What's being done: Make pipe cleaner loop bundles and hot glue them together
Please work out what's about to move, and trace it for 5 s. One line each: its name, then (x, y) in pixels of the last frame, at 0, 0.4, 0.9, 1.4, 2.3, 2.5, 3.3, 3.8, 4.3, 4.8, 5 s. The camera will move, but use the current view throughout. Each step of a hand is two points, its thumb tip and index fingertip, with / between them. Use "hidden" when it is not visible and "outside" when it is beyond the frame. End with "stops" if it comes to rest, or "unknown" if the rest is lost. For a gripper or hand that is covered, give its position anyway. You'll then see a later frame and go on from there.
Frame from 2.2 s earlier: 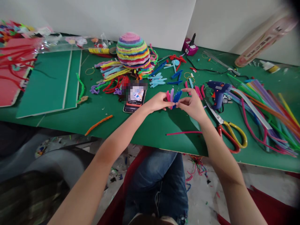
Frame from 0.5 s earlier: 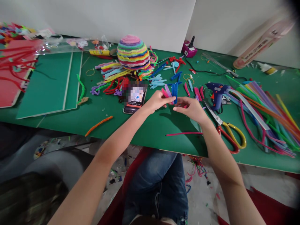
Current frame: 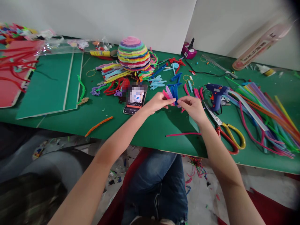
left hand: (178, 100)/(174, 102) (177, 104)/(174, 102) (178, 100)/(174, 100) (176, 102)/(174, 103) (176, 100)/(175, 102) (174, 101)/(175, 102) (179, 106)/(177, 107) (179, 104)/(177, 106) (178, 105)/(177, 103) (180, 109)/(176, 102) (179, 109)/(176, 101)
right hand: (177, 101)/(177, 103) (175, 101)/(176, 103) (177, 98)/(178, 101) (177, 100)/(176, 101) (176, 99)/(175, 102) (177, 98)/(177, 98) (178, 97)/(184, 106) (178, 96)/(182, 106) (175, 100)/(180, 106) (177, 99)/(179, 101) (176, 100)/(178, 101)

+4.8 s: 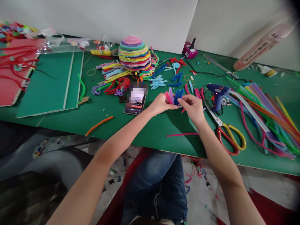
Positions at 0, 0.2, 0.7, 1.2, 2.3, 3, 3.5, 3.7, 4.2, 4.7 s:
pink, lilac and blue pipe cleaner bundle: (173, 97) (173, 98) (175, 98) (177, 96) (179, 96) (180, 95) (182, 100) stops
left hand: (180, 109)/(176, 102) (180, 109)/(177, 101) (179, 109)/(179, 97) (178, 106)/(177, 95) (176, 104)/(175, 95) (178, 105)/(176, 96) (168, 108)/(168, 93) (130, 100)/(136, 97) (130, 109)/(136, 104) (129, 108)/(135, 103)
right hand: (177, 99)/(179, 101) (177, 100)/(179, 101) (176, 101)/(180, 104) (178, 98)/(181, 103) (176, 102)/(177, 101) (177, 100)/(178, 101) (174, 103)/(177, 106) stops

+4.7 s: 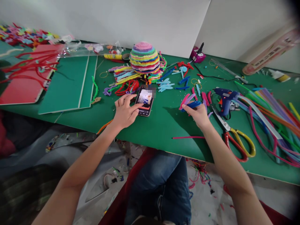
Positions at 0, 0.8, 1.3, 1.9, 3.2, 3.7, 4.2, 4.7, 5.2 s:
left hand: (138, 109)/(143, 104) (155, 115)/(159, 112) (192, 108)/(192, 112) (190, 97)/(189, 108) (133, 108)/(138, 102) (136, 110)/(142, 106) (133, 109)/(138, 103) (134, 109)/(139, 104) (135, 109)/(141, 105)
right hand: (182, 105)/(186, 110) (183, 105)/(186, 109) (189, 102)/(190, 106) (190, 100)/(191, 105) (186, 102)/(185, 104) stops

